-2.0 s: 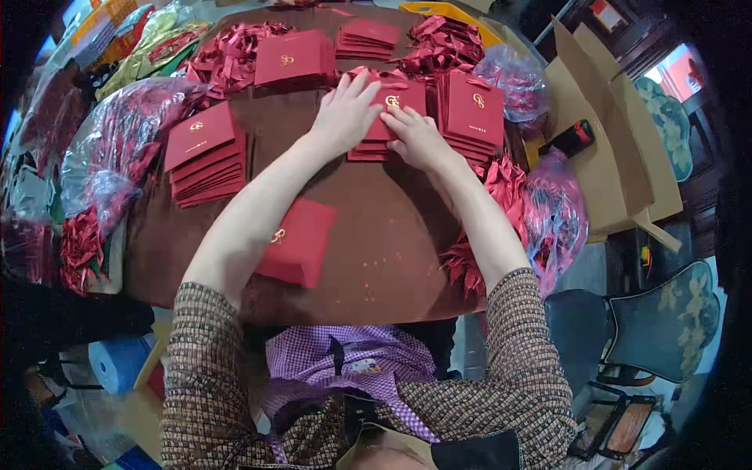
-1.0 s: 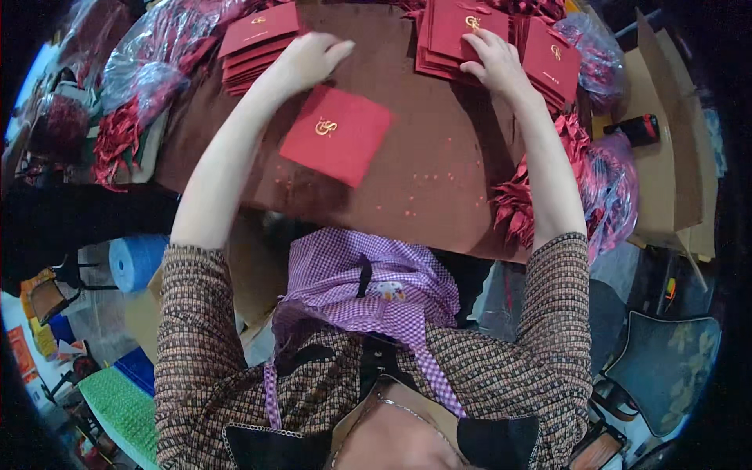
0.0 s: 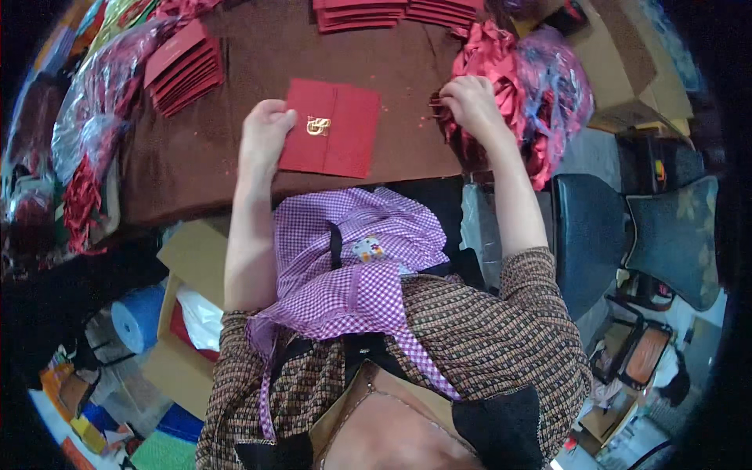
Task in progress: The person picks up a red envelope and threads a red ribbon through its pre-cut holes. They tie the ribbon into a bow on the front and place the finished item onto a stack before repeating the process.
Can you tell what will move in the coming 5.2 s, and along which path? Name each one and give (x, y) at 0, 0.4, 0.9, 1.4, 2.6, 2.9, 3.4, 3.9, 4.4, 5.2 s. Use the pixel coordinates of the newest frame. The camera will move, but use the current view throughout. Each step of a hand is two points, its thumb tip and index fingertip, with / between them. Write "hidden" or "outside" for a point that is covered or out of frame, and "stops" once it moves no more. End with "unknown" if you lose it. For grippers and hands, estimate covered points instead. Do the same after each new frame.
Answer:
red envelope with gold logo: (329, 128) (347, 140) (341, 148) (343, 150) (357, 147) (354, 148) (368, 147) (371, 141) (349, 138) (348, 133)
red satin ribbon: (444, 103) (449, 95) (408, 104) (409, 108) (422, 102) (363, 122) (352, 119) (367, 119) (356, 122) (342, 100)
left hand: (295, 111)/(290, 106) (316, 124)/(314, 112) (319, 123)/(318, 112) (324, 124)/(323, 108) (325, 121)/(326, 112) (314, 122)/(317, 118) (265, 122)/(264, 120) (330, 144)/(320, 143) (306, 142)/(299, 143) (313, 146)/(311, 132)
right hand: (448, 99)/(447, 95) (392, 93)/(391, 88) (337, 117)/(341, 112) (337, 116)/(343, 113) (350, 100)/(347, 90) (355, 98)/(353, 94) (363, 98)/(359, 94) (360, 91)/(354, 86) (428, 108)/(428, 105) (444, 110)/(426, 98)

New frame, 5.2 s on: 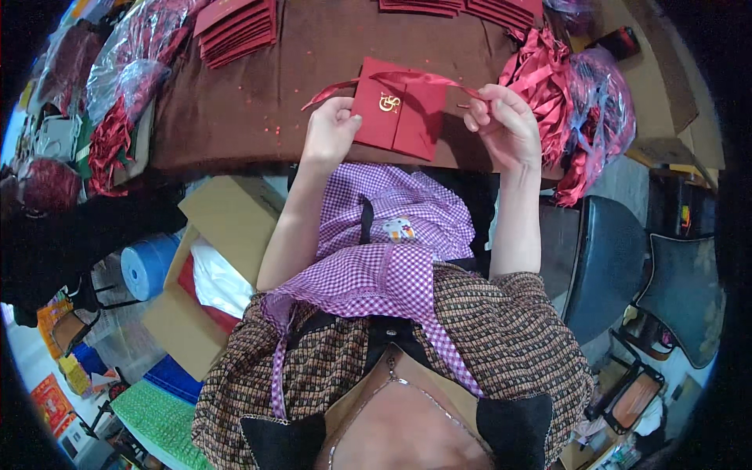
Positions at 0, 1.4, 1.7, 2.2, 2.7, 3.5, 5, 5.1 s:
red envelope with gold logo: (397, 109) (403, 91) (405, 91) (409, 87) (409, 89) (416, 140) (408, 162) (403, 144)
red satin ribbon: (397, 76) (391, 72) (395, 73) (396, 72) (397, 75) (377, 96) (359, 95) (360, 98)
left hand: (358, 118)/(358, 104) (367, 118)/(364, 100) (367, 119)/(367, 100) (377, 126)/(377, 107) (376, 128)/(381, 114) (381, 131)/(385, 127) (363, 131)/(365, 120) (356, 127)/(355, 121)
right hand: (496, 104)/(480, 89) (388, 115)/(387, 109) (390, 116)/(388, 112) (394, 119)/(398, 108) (393, 120)/(394, 115) (403, 118)/(393, 108) (388, 109)/(373, 101) (403, 99)/(390, 88)

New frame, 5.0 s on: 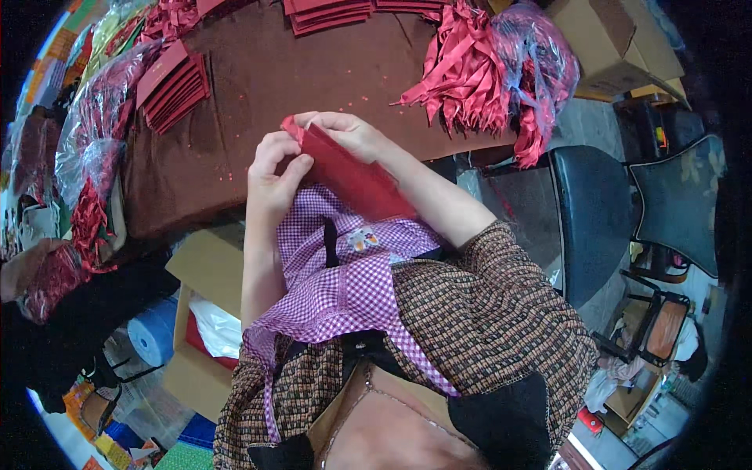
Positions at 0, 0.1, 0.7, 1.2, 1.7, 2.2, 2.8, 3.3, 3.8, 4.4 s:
red envelope with gold logo: (353, 174) (345, 158) (331, 146) (332, 157) (331, 156) (331, 158) (331, 160) (337, 161) (338, 159) (356, 153)
red satin ribbon: (290, 125) (294, 127) (279, 128) (285, 127) (284, 126) (285, 124) (283, 130) (316, 179) (276, 140) (299, 130)
red satin ribbon: hidden hidden (434, 67) (394, 99) (395, 102) (396, 105) (395, 116) (398, 113) (337, 137) (343, 127)
left hand: (303, 157)/(302, 146) (297, 155)/(295, 149) (294, 140)/(295, 134) (300, 140)/(295, 127) (301, 140)/(294, 127) (305, 142)/(297, 126) (304, 145)/(299, 126) (306, 143)/(308, 126) (306, 138)/(305, 130) (261, 144)/(254, 134)
right hand: (319, 130)/(303, 126) (333, 116)/(320, 109) (397, 87)/(395, 83) (321, 126)/(316, 120) (319, 123)/(319, 117) (320, 127)/(325, 124) (318, 131)/(326, 129) (323, 129)/(327, 126) (328, 117)/(323, 105) (344, 106)/(341, 105)

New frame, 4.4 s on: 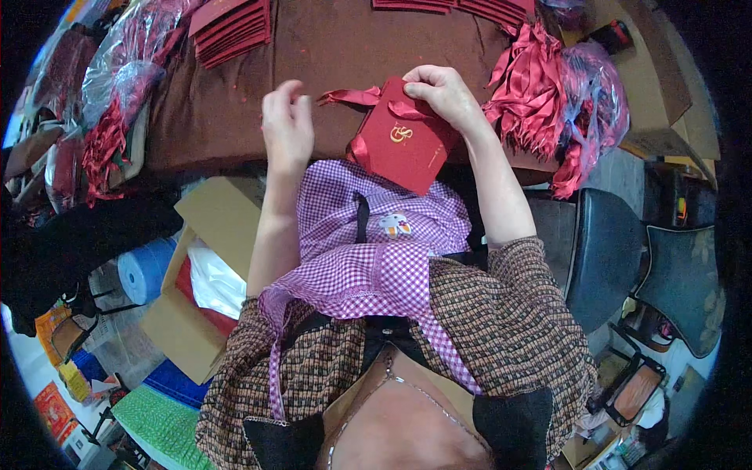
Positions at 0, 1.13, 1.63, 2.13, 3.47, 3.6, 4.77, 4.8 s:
red envelope with gold logo: (405, 137) (403, 123) (397, 107) (390, 105) (382, 93) (382, 91) (381, 83) (381, 82)
red satin ribbon: (355, 100) (335, 82) (321, 80) (314, 83) (307, 82) (308, 82) (316, 81) (317, 81)
red satin ribbon: (399, 109) (391, 89) (385, 74) (377, 73) (371, 73) (374, 71) (383, 67) (384, 67)
left hand: (313, 103)/(308, 92) (358, 128)/(355, 125) (355, 117)/(356, 115) (346, 116)/(347, 114) (348, 112)/(348, 106) (350, 111)/(349, 105) (357, 110)/(355, 102) (357, 110)/(356, 102)
right hand: (407, 89)/(403, 87) (425, 53)/(420, 47) outside/(584, 453) (505, 102)/(488, 94) (404, 109)/(393, 102) (386, 113)/(383, 103) (374, 112)/(380, 109) (374, 112)/(380, 109)

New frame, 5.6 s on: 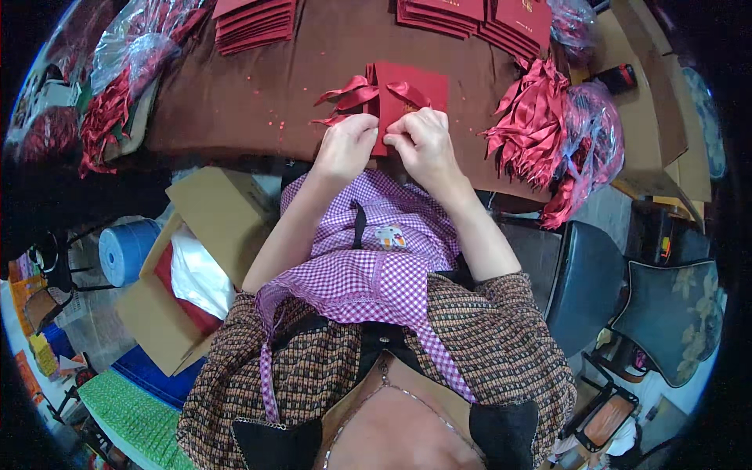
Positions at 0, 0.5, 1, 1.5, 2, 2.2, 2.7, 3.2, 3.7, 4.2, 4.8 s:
red envelope with gold logo: (409, 103) (410, 157) (413, 170) (411, 175) (414, 166) (417, 165) (412, 133) outside outside stops
red satin ribbon: (342, 90) (356, 101) (374, 101) (379, 108) (362, 121) (361, 121) (416, 88) outside outside hidden hidden
red satin ribbon: (405, 92) (391, 141) (392, 139) (399, 146) (400, 133) (403, 138) (403, 100) outside outside stops
left hand: (371, 130)/(373, 119) (373, 139)/(374, 134) (321, 113)/(316, 107) (379, 157)/(365, 139) (377, 152)/(366, 134) (373, 147)/(361, 132) (350, 91)/(359, 87) outside (434, 2)/outside outside (187, 2)/(197, 10)
right hand: (392, 136)/(398, 130) (397, 131)/(393, 127) (399, 125)/(399, 124) (407, 123)/(418, 116) (442, 98)/(446, 98) (455, 105)/(458, 98) (456, 158)/(429, 126) outside (430, 36)/(434, 2) (438, 35)/(442, 1) outside

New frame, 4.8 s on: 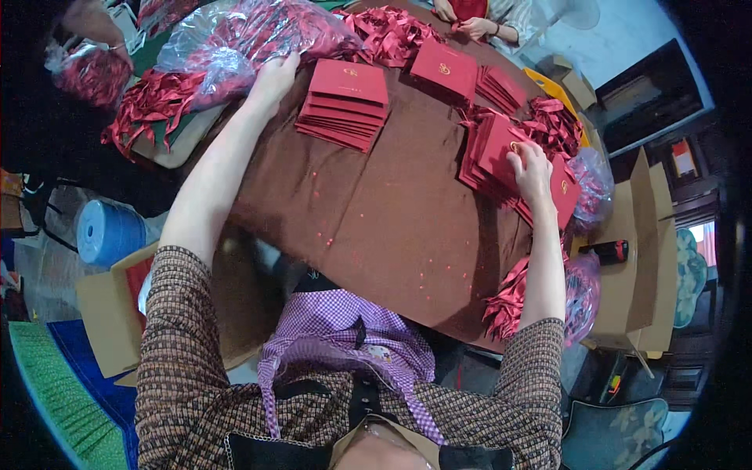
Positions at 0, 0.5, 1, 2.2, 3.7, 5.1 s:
stack of red envelopes: (344, 103) (353, 103) (347, 122) (433, 195) (421, 200) (387, 200)
left hand: (296, 48)/(298, 61) (327, 64)/(324, 90) (341, 106)/(312, 115) (411, 204)/(393, 164) (388, 142)/(397, 133) (376, 161)/(366, 140)
right hand: (509, 154)/(516, 143) (389, 76)/(401, 78) (364, 122)/(373, 107) (450, 232)/(476, 192) (415, 239)/(440, 219) (478, 298)/(483, 291)

